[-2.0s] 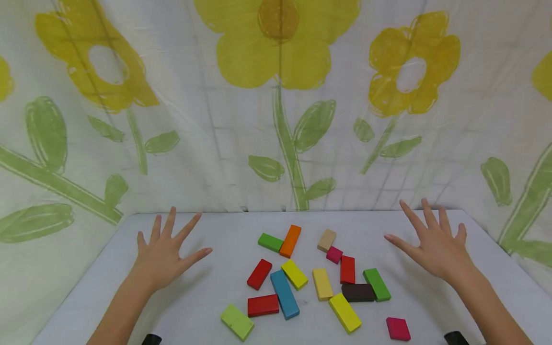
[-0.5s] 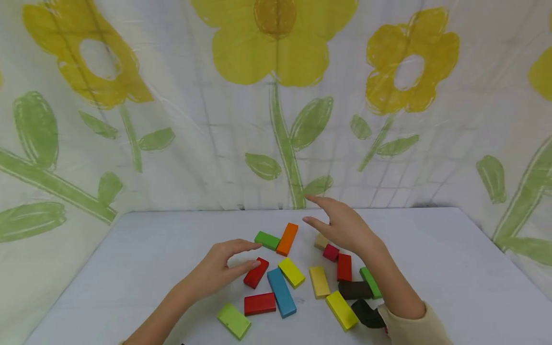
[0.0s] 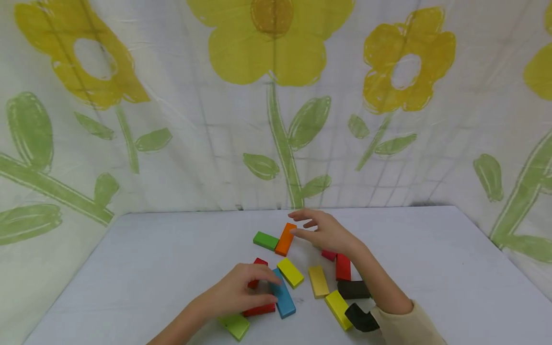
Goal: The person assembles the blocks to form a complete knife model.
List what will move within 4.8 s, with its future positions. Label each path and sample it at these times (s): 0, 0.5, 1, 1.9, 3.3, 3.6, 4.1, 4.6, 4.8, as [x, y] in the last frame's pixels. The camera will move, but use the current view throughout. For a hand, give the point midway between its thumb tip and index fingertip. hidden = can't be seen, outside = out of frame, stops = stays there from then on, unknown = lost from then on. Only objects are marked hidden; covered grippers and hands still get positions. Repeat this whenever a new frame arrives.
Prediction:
long blue block: [283, 294] [283, 294] [282, 295] [275, 294] [267, 280] [251, 262] [234, 255] [233, 258] [234, 261]
long orange block: [285, 240] [285, 240] [286, 240] [286, 244] [283, 246] [282, 247] [280, 250] [276, 250] [275, 253]
left hand: [277, 293] [286, 312] [285, 311] [281, 308] [271, 285] [253, 265] [235, 258] [234, 263] [234, 265]
right hand: [287, 225] [280, 227] [282, 224] [283, 241] [283, 247] [283, 249] [281, 251] [277, 251] [276, 253]

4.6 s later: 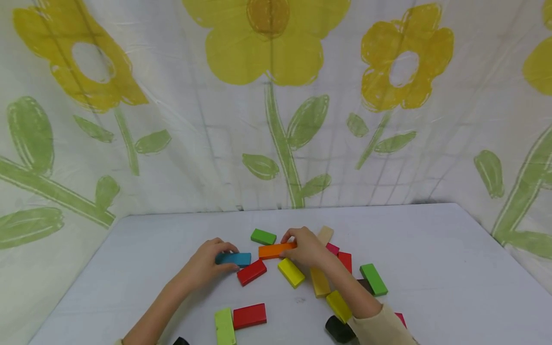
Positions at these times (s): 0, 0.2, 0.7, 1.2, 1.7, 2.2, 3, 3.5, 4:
long blue block: [234, 259] [234, 261] [231, 260] [229, 259] [227, 259] [227, 258] [224, 258] [220, 257] [216, 258]
long orange block: [277, 250] [276, 253] [272, 256] [267, 257] [264, 257] [261, 258] [257, 257] stops
right hand: [278, 251] [277, 253] [273, 256] [269, 258] [267, 258] [265, 258] [265, 256] [265, 254] [249, 267]

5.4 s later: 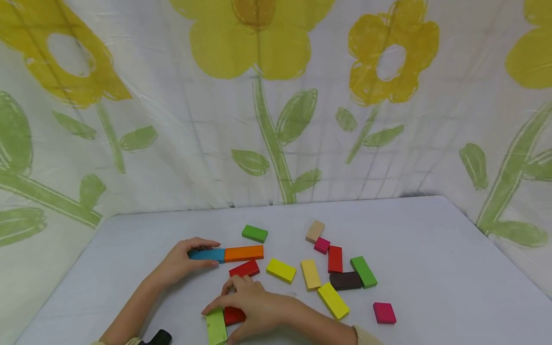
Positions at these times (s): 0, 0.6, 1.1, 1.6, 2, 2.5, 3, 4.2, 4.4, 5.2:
lime green block: [216, 326] [217, 325] [214, 326] [214, 324] [217, 307] [224, 279] [235, 251] [269, 236] [273, 239] [276, 247]
right hand: [210, 328] [211, 326] [215, 324] [214, 321] [217, 306] [224, 281] [236, 253] [268, 239] [272, 242] [276, 249]

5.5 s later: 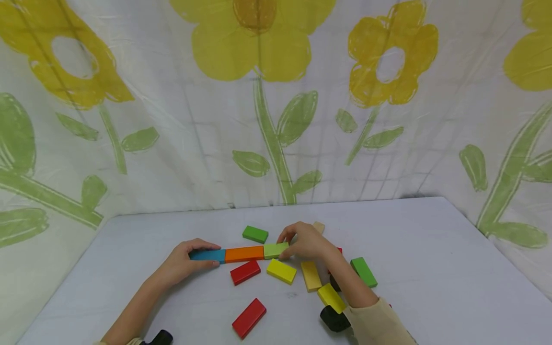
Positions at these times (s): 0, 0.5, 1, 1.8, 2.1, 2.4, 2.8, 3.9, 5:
red rectangular block: [249, 318] [249, 318] [249, 318] [249, 318] [249, 318] [249, 318] [249, 318] [249, 317] [266, 277]
right hand: [276, 252] [276, 253] [275, 253] [267, 246] [257, 259] [249, 273] [242, 299] [245, 313] [262, 277]

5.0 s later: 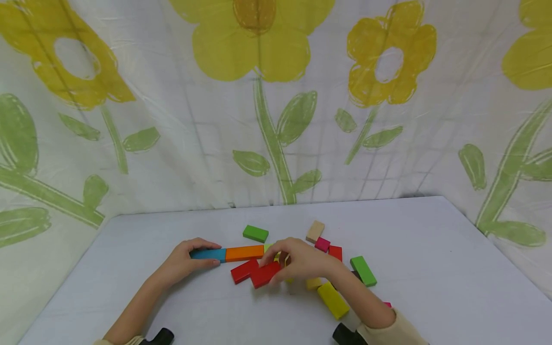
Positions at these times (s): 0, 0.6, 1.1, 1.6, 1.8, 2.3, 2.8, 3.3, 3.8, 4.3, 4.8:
red rectangular block: [266, 274] [284, 254] [297, 242] [301, 241] [302, 243] [303, 245] stops
right hand: [262, 275] [280, 257] [293, 244] [297, 243] [298, 244] [298, 246] [296, 248] [297, 249] [297, 249] [305, 239] [318, 237]

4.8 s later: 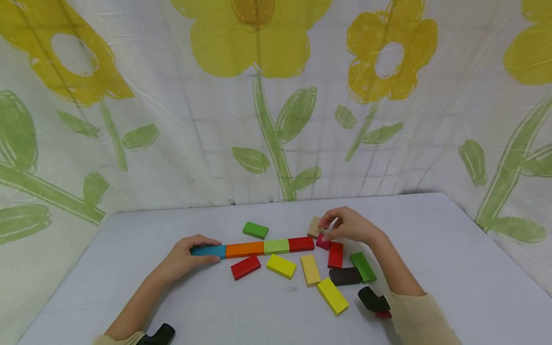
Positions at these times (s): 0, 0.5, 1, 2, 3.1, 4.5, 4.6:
small magenta block: [323, 241] [332, 233] [341, 229] hidden hidden hidden hidden
beige wooden block: [315, 227] [315, 227] [315, 227] [315, 231] [326, 240] stops
right hand: [317, 234] [324, 233] [328, 223] [310, 232] [322, 242] stops

